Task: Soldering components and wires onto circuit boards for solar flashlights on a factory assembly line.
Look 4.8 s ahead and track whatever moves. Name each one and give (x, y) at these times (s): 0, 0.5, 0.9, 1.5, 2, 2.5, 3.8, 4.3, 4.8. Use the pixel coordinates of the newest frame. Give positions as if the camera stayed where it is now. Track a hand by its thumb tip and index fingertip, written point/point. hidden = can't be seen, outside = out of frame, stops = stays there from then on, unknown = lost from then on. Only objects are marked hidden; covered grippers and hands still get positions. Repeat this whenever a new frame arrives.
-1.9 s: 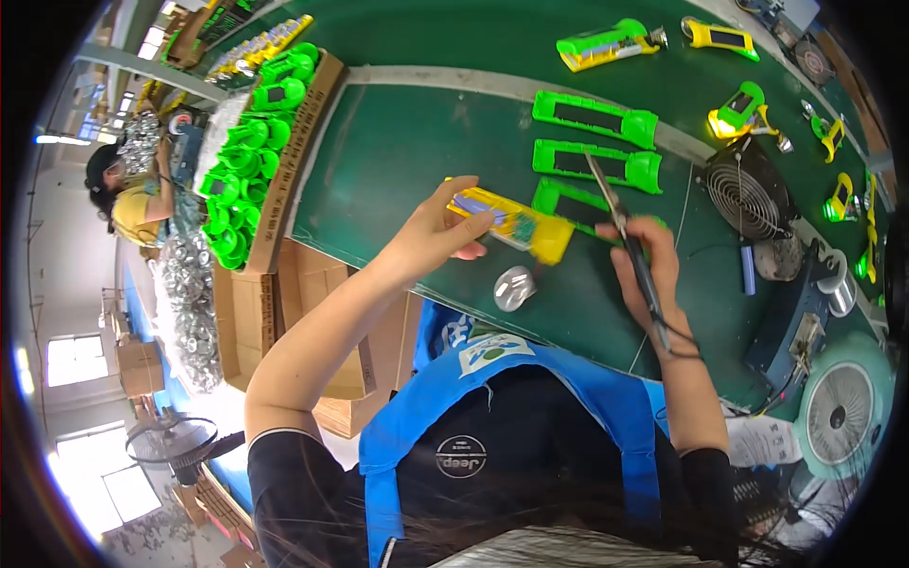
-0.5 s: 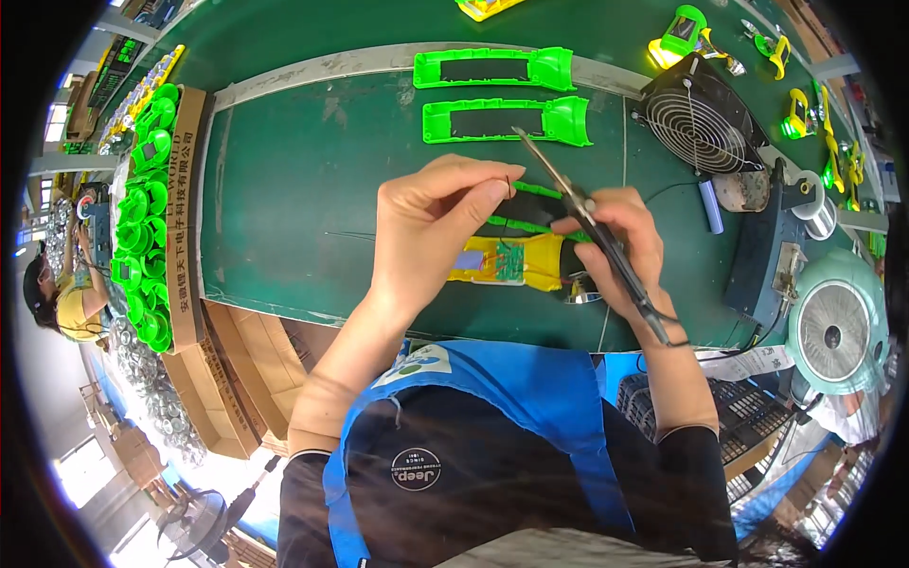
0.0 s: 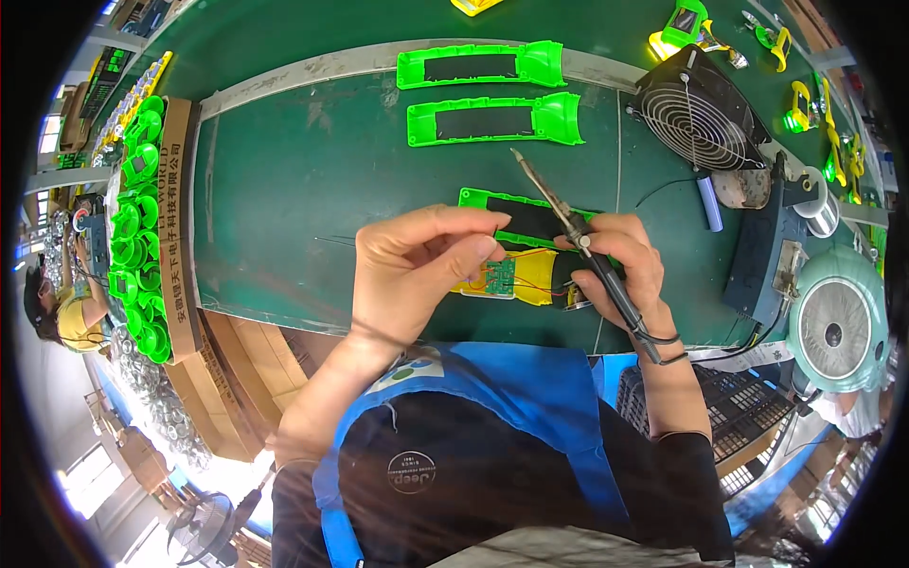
soldering iron with solder feed tube: (594, 256) (628, 242) (612, 242) (609, 242) (619, 242) (628, 239) (585, 220) (642, 237) (631, 249)
green solar panel cover: (528, 219) (534, 223) (534, 223) (534, 223) (534, 223) (534, 223) (503, 231) (495, 234) (494, 236)
left hand: (486, 241)/(497, 213) (471, 216)/(480, 211) (476, 217)/(473, 217) (473, 217)/(477, 213) (473, 217)/(474, 214) (476, 213)/(476, 213) (514, 262)/(522, 253) (496, 250)/(503, 245) (500, 251)/(502, 247)
right hand: (569, 272)/(589, 237) (629, 233)/(625, 227) (607, 231)/(608, 226) (597, 229)/(603, 226) (634, 239)/(631, 229) (638, 241)/(634, 228) (595, 226)/(590, 195) (655, 223)/(644, 221) (624, 242)/(625, 234)

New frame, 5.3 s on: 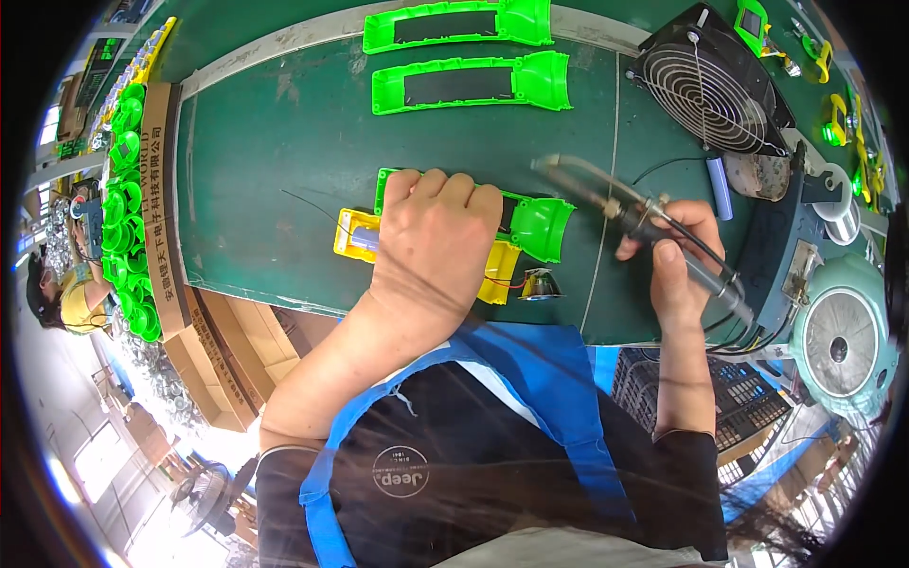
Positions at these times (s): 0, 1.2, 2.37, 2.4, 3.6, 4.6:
soldering iron with solder feed tube: (650, 234) (646, 251) (586, 282) (586, 281) (575, 106) (617, 213)
yellow flashlight housing with circuit board: (429, 253) (429, 253) (429, 253) (429, 253) (424, 284) outside
green solar panel cover: (477, 212) (462, 214) (462, 214) (462, 214) (400, 243) outside
green solar panel cover: (470, 84) (470, 84) (470, 84) (470, 84) (478, 91) (436, 109)
left hand: (478, 216)/(480, 217) (388, 261)/(404, 239) (429, 275)/(430, 274) (429, 274)/(430, 274) (381, 290)/(357, 256) (178, 30)/(174, 23)
right hand: (655, 247)/(657, 217) (672, 265)/(662, 235) (580, 282)/(584, 261) (581, 283)/(586, 262) (556, 118)/(568, 82) (612, 238)/(612, 216)

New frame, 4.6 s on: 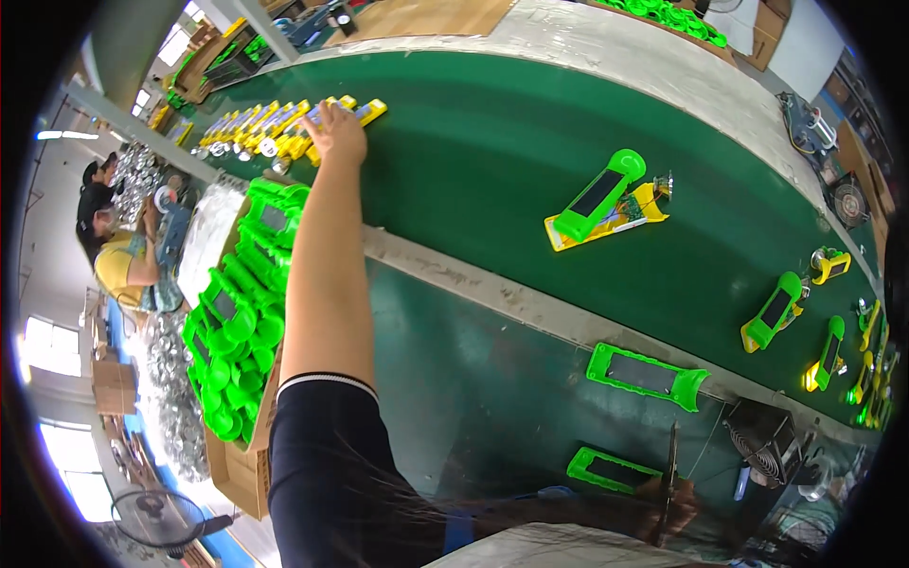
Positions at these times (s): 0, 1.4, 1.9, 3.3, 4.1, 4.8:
soldering iron with solder feed tube: (669, 486) (670, 532) (654, 523) (675, 515) (667, 465) (665, 488)
green solar panel cover: (622, 473) (622, 473) (622, 473) (622, 473) (615, 440) (613, 466)
yellow flashlight housing with circuit board: (348, 125) (583, 472) (586, 471) (585, 468) (541, 488) (541, 488)
left hand: (346, 124)/(343, 109) (579, 496)/(593, 490) (584, 493)/(591, 494) (581, 482)/(586, 484) (617, 492)/(623, 493) (579, 453)/(582, 455)
right hand: (661, 503)/(664, 485) (678, 539)/(680, 521) (658, 523)/(664, 513) (665, 527)/(687, 508) (644, 447)/(669, 436) (670, 485)/(672, 473)

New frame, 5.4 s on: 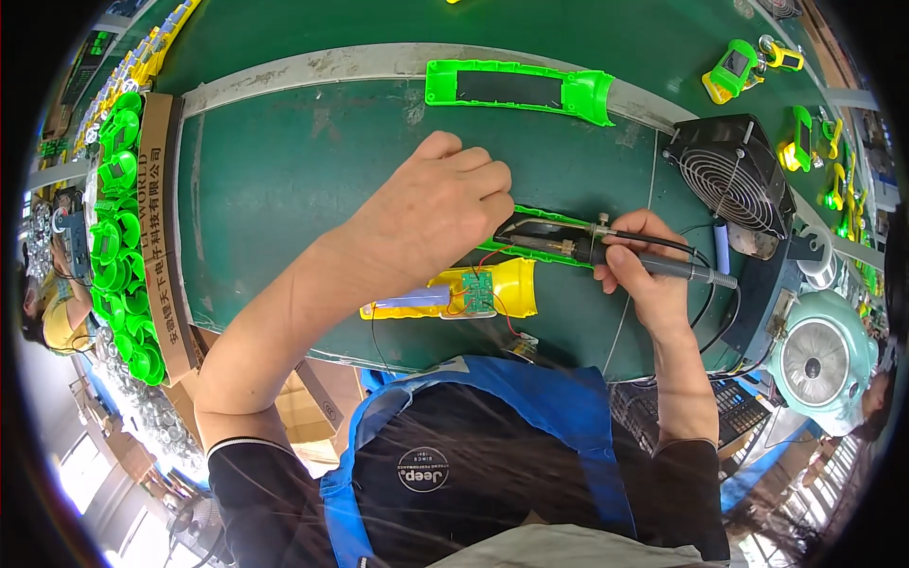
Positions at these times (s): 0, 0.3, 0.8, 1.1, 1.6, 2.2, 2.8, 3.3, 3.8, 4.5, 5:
soldering iron with solder feed tube: (608, 256) (613, 257) (641, 256) (659, 270) (674, 279) (627, 230) (630, 257) (637, 263) (649, 279) (644, 275) (666, 277)
green solar panel cover: (537, 236) (537, 236) (548, 237) (553, 237) (559, 243) (553, 244) (528, 246) (532, 245) (521, 241) stops
left hand: (474, 223)/(482, 216) (470, 226)/(483, 214) (471, 219)/(482, 213) (476, 216)/(481, 212) (478, 229)/(476, 219) (504, 273)/(509, 272) (527, 288)/(537, 283) (527, 260)/(538, 254) (522, 245)/(519, 252) stops
right hand: (608, 242)/(608, 235) (611, 245)/(613, 237) (655, 260)/(651, 238) (672, 272)/(665, 253) (689, 285)/(685, 261) (627, 234)/(630, 211) (646, 270)/(633, 238) (649, 270)/(632, 241) (646, 270)/(645, 262) (638, 270)/(639, 258) (671, 298)/(670, 261)

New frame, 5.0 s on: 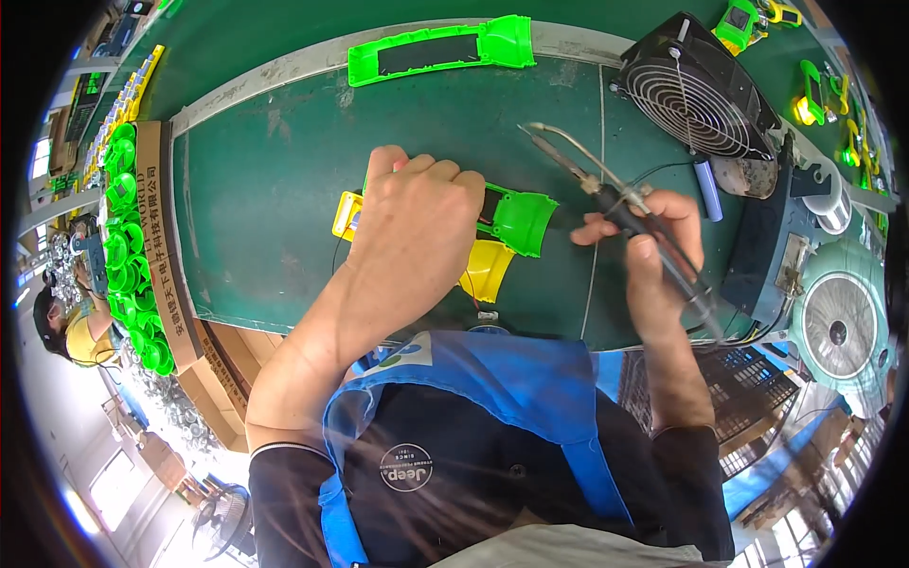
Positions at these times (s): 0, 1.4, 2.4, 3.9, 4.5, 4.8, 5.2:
soldering iron with solder feed tube: (628, 220) (647, 241) (585, 247) (568, 243) (532, 223) (524, 215) (525, 225)
green solar panel cover: (466, 203) (460, 194) (460, 194) (455, 203) (437, 201) (434, 192) (433, 200)
left hand: (464, 201)/(459, 210) (365, 303)/(347, 257) (417, 261)/(421, 263) (390, 186)/(401, 176) (385, 185)/(389, 180) (382, 174)/(384, 172) (384, 181)/(386, 180)
right hand: (632, 242)/(635, 204) (659, 247)/(652, 220) (576, 235)/(577, 228) (562, 239)/(573, 224) (514, 217)/(526, 208) (506, 212)/(518, 198) (506, 221)/(521, 204)

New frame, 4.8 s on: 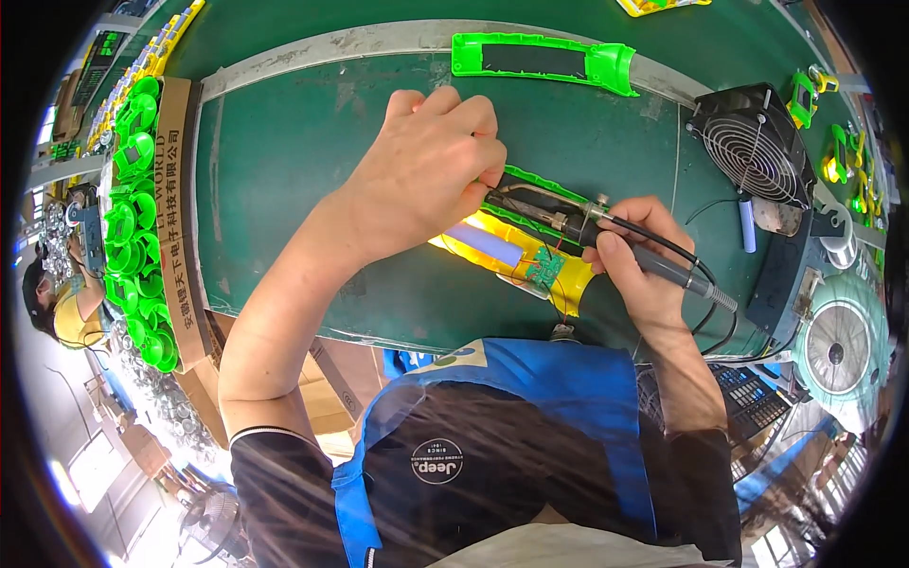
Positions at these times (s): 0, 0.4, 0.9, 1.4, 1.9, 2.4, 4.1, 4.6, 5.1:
soldering iron with solder feed tube: (611, 239) (608, 247) (652, 251) (692, 166) (657, 137) (674, 192) (620, 187) (767, 297) (676, 291)
green solar panel cover: (537, 207) (536, 214) (543, 214) (536, 212) (536, 209) (517, 206) outside stops
green solar panel cover: (543, 60) (543, 60) (543, 60) (543, 60) (572, 98) (607, 156) (571, 140) (533, 133) (533, 133)
yellow flashlight housing with circuit board: hidden hidden hidden hidden hidden hidden (253, 43) (514, 220) (533, 220)
left hand: (469, 179)/(474, 177) (469, 187)/(474, 186) (466, 186)/(472, 185) (461, 189)/(466, 188) (464, 187)/(468, 180) (470, 211)/(481, 187) (238, 38)/outside (479, 273)/(465, 185) (516, 220)/(525, 205)
right hand: (596, 234)/(604, 222) (594, 242)/(603, 227) (649, 247)/(653, 235) (680, 168)/(691, 145) (621, 122)/(643, 93) (648, 182)/(673, 162) (595, 166)/(615, 142) (729, 280)/(778, 268) (688, 290)/(682, 274)

